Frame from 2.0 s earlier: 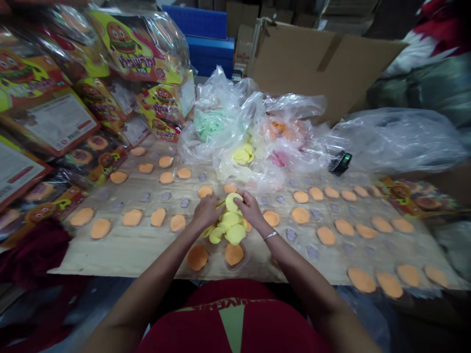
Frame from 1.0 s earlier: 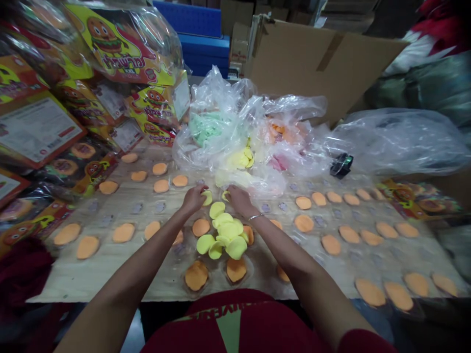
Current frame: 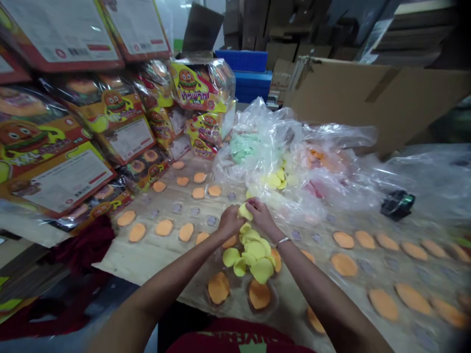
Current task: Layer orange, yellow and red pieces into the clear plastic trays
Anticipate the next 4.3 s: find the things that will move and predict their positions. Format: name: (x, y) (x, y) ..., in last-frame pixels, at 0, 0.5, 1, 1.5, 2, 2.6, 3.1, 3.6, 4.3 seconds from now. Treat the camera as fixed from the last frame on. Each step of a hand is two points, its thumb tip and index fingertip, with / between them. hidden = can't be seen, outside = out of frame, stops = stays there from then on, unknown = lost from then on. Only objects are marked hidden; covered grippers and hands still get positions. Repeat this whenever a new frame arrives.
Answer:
yellow round slice: (246, 211) (211, 189) (217, 191) stops
yellow round slice: hidden hidden hidden hidden hidden hidden hidden (230, 300) (220, 289)
left hand: (245, 218)/(244, 214) (184, 213)/(181, 211) (228, 231)/(230, 232) (219, 247)/(217, 238) (201, 274)/(189, 257) (230, 257)/(234, 255) (238, 252)/(238, 255) (227, 286)/(233, 274) (216, 291)/(209, 269)
right hand: (246, 204)/(246, 203) (213, 187)/(210, 183) (250, 224)/(250, 225) (253, 231)/(252, 232) (234, 238)/(229, 235) (251, 259)/(247, 258) (267, 297)/(257, 288) (269, 272)/(268, 267) (234, 241)/(231, 234)

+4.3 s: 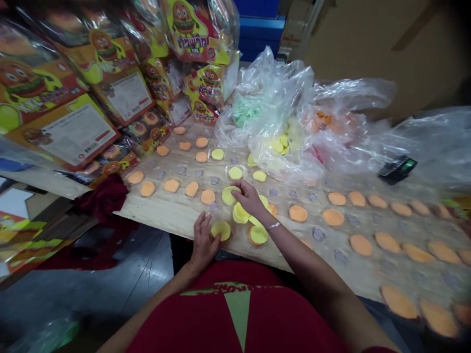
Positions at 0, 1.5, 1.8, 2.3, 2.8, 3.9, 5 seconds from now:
yellow round slice: (230, 195) (206, 197) stops
yellow round slice: hidden (230, 189) (181, 186) (192, 188) stops
left hand: (217, 232)/(211, 215) (226, 186)/(225, 186) (184, 184)/(183, 183) (193, 188)/(194, 180) (177, 181)/(178, 186) (244, 204)/(241, 184) unknown
right hand: (233, 192)/(230, 188) (237, 180)/(236, 185) (236, 189)/(241, 192) (231, 182)/(233, 183) (250, 180)/(251, 182) (249, 192)/(256, 194) (260, 193)/(259, 196)

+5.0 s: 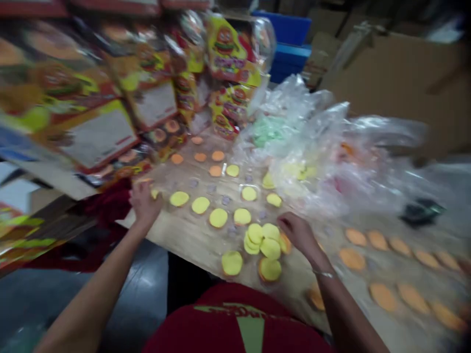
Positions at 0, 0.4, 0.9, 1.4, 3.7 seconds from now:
yellow round slice: hidden (257, 229) (314, 245) (286, 241) (286, 241)
yellow round slice: hidden hidden hidden (290, 234) (314, 250)
right hand: (282, 223)/(280, 225) (262, 229)/(262, 227) (326, 249)/(322, 240) (306, 237)/(305, 236) (299, 220)/(295, 220)

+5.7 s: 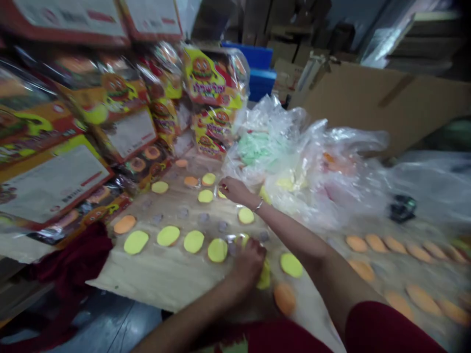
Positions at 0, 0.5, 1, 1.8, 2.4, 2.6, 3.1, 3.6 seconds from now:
yellow round slice: hidden hidden (257, 264) (259, 263) (270, 257) (275, 251) (280, 242) (285, 234)
left hand: (259, 255)/(261, 253) (220, 208)/(217, 203) (208, 179)/(207, 180) (211, 180)/(205, 181) (207, 176)/(209, 175) (206, 180)/(209, 178) (205, 181)/(209, 173) (223, 185)/(222, 178)
right hand: (223, 188)/(221, 186) (275, 255)/(272, 261) (269, 266)/(262, 264) (265, 266)/(260, 261) (274, 260)/(269, 257) (276, 252)/(270, 248) (281, 241)/(275, 239) (283, 236)/(277, 231)

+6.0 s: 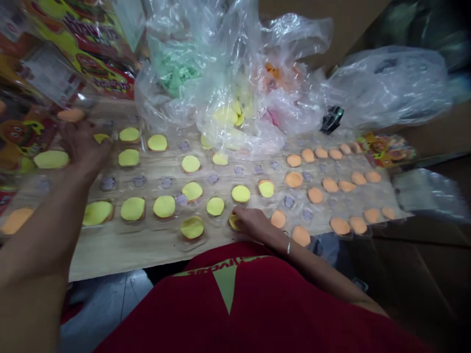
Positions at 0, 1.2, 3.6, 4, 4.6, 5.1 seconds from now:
yellow round slice: (215, 206) (181, 238) (0, 229) stops
yellow round slice: hidden hidden (242, 118) (149, 167) (84, 126) (66, 124)
left hand: (118, 133)/(107, 133) (183, 249)/(174, 233) (120, 203)/(121, 196) (122, 157)/(147, 151) (50, 167)/(52, 154) (53, 168)/(58, 158)
right hand: (240, 221)/(236, 219) (185, 237)/(182, 237) (241, 108)/(246, 108) (141, 161)/(139, 152) (69, 121)/(72, 123) (62, 124)/(63, 129)

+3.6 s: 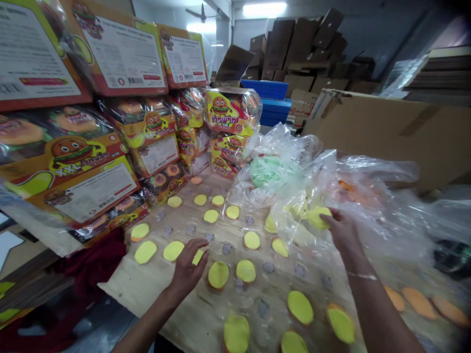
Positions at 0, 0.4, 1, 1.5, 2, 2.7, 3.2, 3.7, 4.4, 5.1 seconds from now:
yellow round slice: (341, 325) (341, 325) (341, 325) (341, 325) (341, 325) (341, 325) (341, 325) (351, 316) (350, 316) (347, 315)
yellow round slice: (319, 217) (235, 232) (204, 188) (195, 182) (199, 180) stops
yellow round slice: hidden hidden (188, 211) (189, 212) (214, 222) outside outside outside stops
yellow round slice: hidden hidden hidden hidden (204, 226) outside outside outside (398, 329) (415, 339)
left hand: (206, 251)/(209, 246) (225, 219)/(240, 221) (183, 207)/(187, 200) (183, 208)/(187, 202) (204, 214)/(216, 211) outside outside (346, 315)/(351, 310) (347, 309)/(345, 308) (344, 249)/(341, 246)
right hand: (321, 211)/(325, 211) (237, 228)/(237, 221) (201, 184)/(201, 185) (194, 182)/(192, 184) (230, 232)/(226, 222) outside outside outside (408, 334)/(393, 324) (424, 340)/(413, 327)

